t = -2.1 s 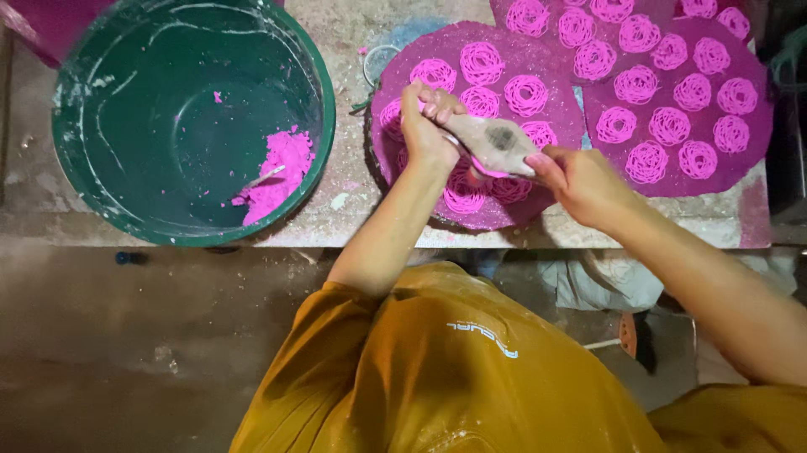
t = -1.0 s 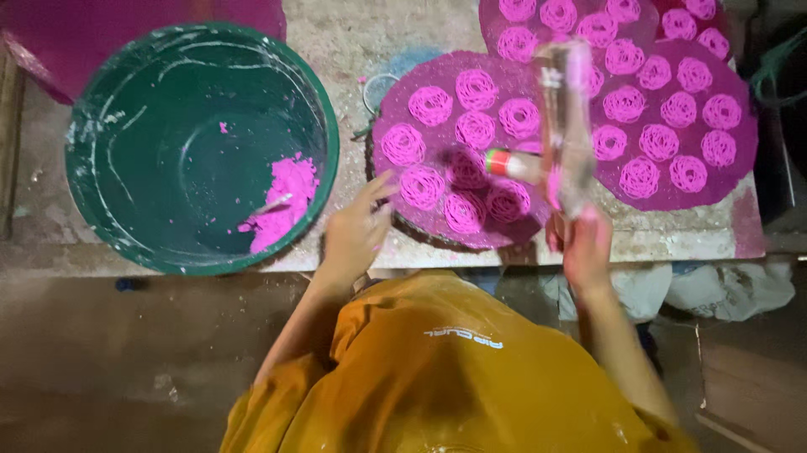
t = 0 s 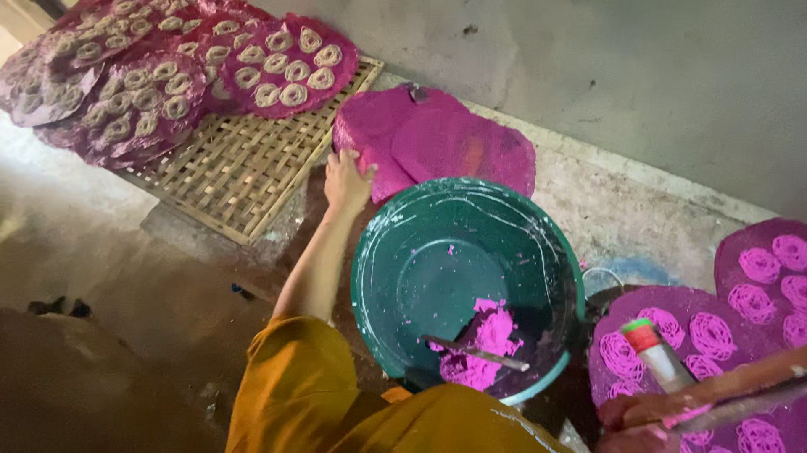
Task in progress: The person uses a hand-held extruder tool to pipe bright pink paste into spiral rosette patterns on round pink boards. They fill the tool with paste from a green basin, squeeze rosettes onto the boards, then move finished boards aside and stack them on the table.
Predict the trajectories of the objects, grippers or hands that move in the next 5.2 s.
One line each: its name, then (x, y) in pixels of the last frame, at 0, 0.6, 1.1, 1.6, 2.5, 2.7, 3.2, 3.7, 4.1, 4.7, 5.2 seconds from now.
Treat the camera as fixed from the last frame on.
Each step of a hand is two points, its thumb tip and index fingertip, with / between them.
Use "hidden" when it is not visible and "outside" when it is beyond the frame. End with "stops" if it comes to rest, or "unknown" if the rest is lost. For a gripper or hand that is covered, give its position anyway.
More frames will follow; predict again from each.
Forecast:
wooden hand-held extruder press: (700, 396) (758, 436) outside outside outside outside outside (458, 365) (406, 322) (423, 346) (446, 340)
round pink sheet: (410, 141) (444, 106) (541, 168) outside (703, 423) (705, 410) stops
flat wooden spatula: (479, 354) (479, 354) (479, 354) (479, 354) (479, 354) (479, 354) (479, 354) (479, 354) (486, 372) (498, 401) (525, 377)
left hand: (380, 162)/(352, 148) (414, 28)/(419, 26) (692, 103)/(677, 87) outside (644, 421)/(656, 350) outside outside (410, 390)/(431, 387) (420, 340)/(410, 316) (435, 348)/(410, 312) (451, 352)/(443, 303)
right hand: (674, 428)/(645, 406) outside/(669, 450) outside outside outside outside outside (555, 327)/(551, 320) (503, 369)/(499, 356) (543, 446)/(511, 403) (569, 392)/(549, 377)

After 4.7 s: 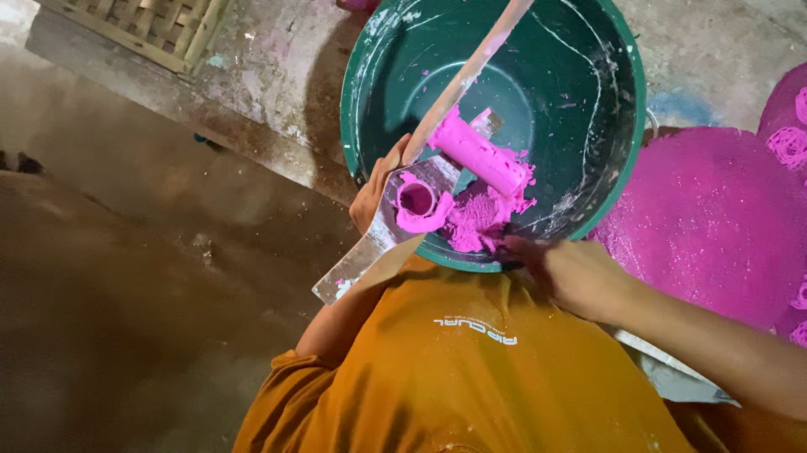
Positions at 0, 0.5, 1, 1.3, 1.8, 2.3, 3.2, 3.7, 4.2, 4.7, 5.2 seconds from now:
wooden hand-held extruder press: (422, 182) (451, 175) (425, 108) (432, 76) (441, 77) (470, 145) (438, 81) (436, 66) (382, 26) (783, 312) outside
flat wooden spatula: (498, 239) (543, 212) (517, 154) (474, 151) (496, 141) (513, 177) (443, 107) (479, 147) (479, 188) (493, 204) (493, 204)
left hand: (436, 185)/(407, 141) (455, 188)/(451, 126) (445, 142)/(437, 100) (433, 105)/(430, 44) (437, 81)/(423, 2) (475, 165)/(496, 118) (451, 101)/(445, 46) (448, 95)/(437, 28) (415, 79)/(402, 53) (664, 324)/(683, 287) (796, 397)/outside
right hand: (540, 278)/(511, 241) (594, 228)/(569, 212) (591, 195)/(567, 166) (514, 190)/(504, 147) (548, 178)/(536, 138) (554, 202)/(532, 169) (518, 186)/(491, 131) (534, 187)/(523, 148) (532, 219)/(519, 193) outside outside

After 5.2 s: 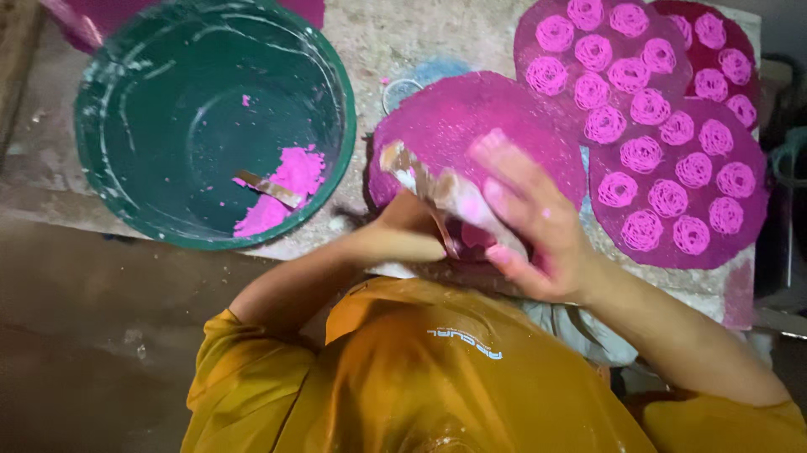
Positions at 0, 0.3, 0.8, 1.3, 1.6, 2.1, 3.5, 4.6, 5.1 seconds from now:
wooden hand-held extruder press: (454, 208) (505, 177) (482, 176) (473, 169) (486, 167) (497, 147) (447, 111) (467, 94) (463, 68)
left hand: (480, 254)/(496, 217) (472, 209)/(501, 139) (374, 105)/(395, 110) (365, 93)/(390, 105) (377, 94)/(401, 103) (427, 160)/(434, 148) (334, 57)/(363, 68) (375, 19)/(397, 27) (380, 8)/(390, 27)
right hand: (501, 253)/(492, 191) (592, 217)/(532, 229) (536, 204)/(531, 238) (522, 197)/(525, 224) (533, 193)/(539, 219) (534, 178)/(532, 200) (486, 122)/(505, 152) (513, 101)/(513, 142) (498, 80)/(512, 104)

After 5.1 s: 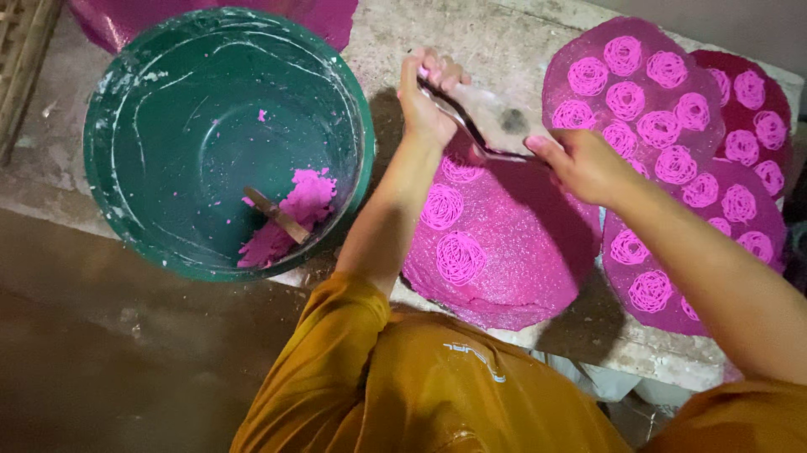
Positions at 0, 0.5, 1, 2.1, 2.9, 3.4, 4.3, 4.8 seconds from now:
wooden hand-held extruder press: (494, 123) (496, 108) (503, 93) (282, 234) (96, 181) (159, 184) (224, 181) (193, 175)
flat wooden spatula: (277, 215) (277, 215) (277, 215) hidden (276, 184) (316, 188) (293, 174) (208, 184)
left hand: (415, 52)/(423, 71) (413, 34)/(430, 51) (441, 84)/(455, 95) (178, 263)/(188, 214) (127, 190)/(66, 157) (156, 187)/(110, 156) (219, 203)/(192, 148) (201, 197)/(157, 141)
right hand: (529, 142)/(540, 163) (533, 131)/(548, 147) (542, 123)/(547, 148) (401, 229)/(383, 210) (296, 214)/(295, 186) (321, 199)/(314, 192) (282, 185)/(296, 176) (207, 199)/(179, 182)

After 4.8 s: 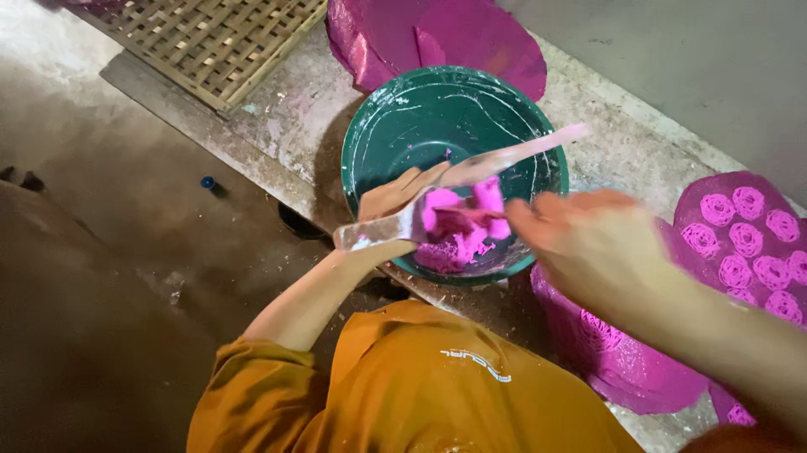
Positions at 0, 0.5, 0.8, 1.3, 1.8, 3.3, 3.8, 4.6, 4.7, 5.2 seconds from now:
wooden hand-held extruder press: (448, 201) (433, 181) (431, 182) (408, 138) (386, 108) outside outside (725, 398) (715, 382) (694, 365)
round pink sheet: (624, 321) (624, 321) (624, 321) (624, 321) (624, 321) (624, 313) (608, 299) (640, 311) stops
flat wooden spatula: (479, 215) (488, 200) (470, 210) (461, 193) (448, 221) (489, 272) stops
left hand: (438, 220)/(442, 169) (438, 201)/(438, 159) (437, 203)/(435, 172) (419, 162)/(407, 124) (403, 147)/(393, 127) (547, 343)/(539, 307) (528, 260)/(521, 240) (683, 290)/(718, 285) (670, 280)/(699, 273) (642, 259)/(656, 264)
right hand: (540, 234)/(517, 214) (568, 223)/(543, 207) (521, 225)/(506, 201) (491, 225)/(485, 196) (491, 243)/(482, 227) outside/(750, 392) outside/(749, 400) outside/(688, 437) (759, 435)/(687, 429) (732, 421)/(690, 435)

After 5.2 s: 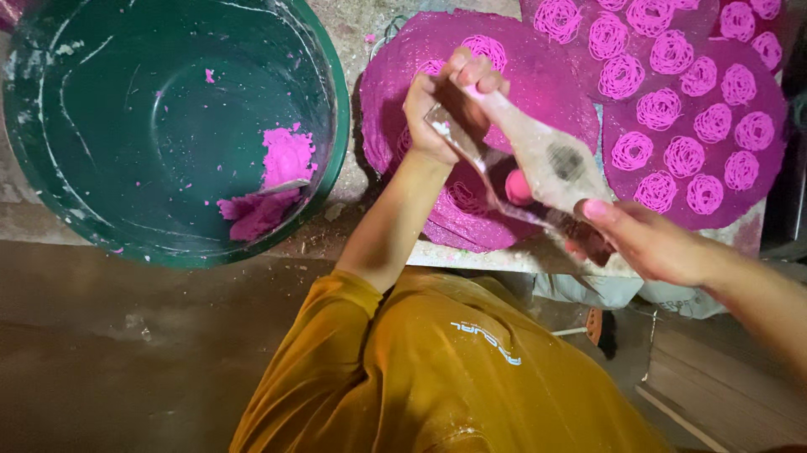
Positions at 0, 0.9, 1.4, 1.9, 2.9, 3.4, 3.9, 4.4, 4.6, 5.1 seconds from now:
wooden hand-held extruder press: (536, 170) (536, 143) (538, 155) (516, 103) (540, 80) (573, 114) (558, 180) (561, 184) (583, 174) (587, 156)
left hand: (429, 76)/(448, 73) (447, 102)/(476, 106) (430, 97)/(479, 70) (413, 3)/(439, 16) (464, 44)/(485, 56) (465, 95)/(484, 66) (472, 66)/(492, 106) (475, 69)/(494, 107) (495, 69)/(514, 103) (511, 125)/(519, 133)
right hand: (591, 207)/(571, 233) (582, 190)/(560, 215) (600, 190)/(556, 213) (565, 137)/(557, 181) (582, 116)/(571, 146) (616, 159)/(587, 194) (600, 219)/(586, 243) (600, 218)/(585, 243) (621, 213)/(614, 227) (621, 199)/(611, 210)

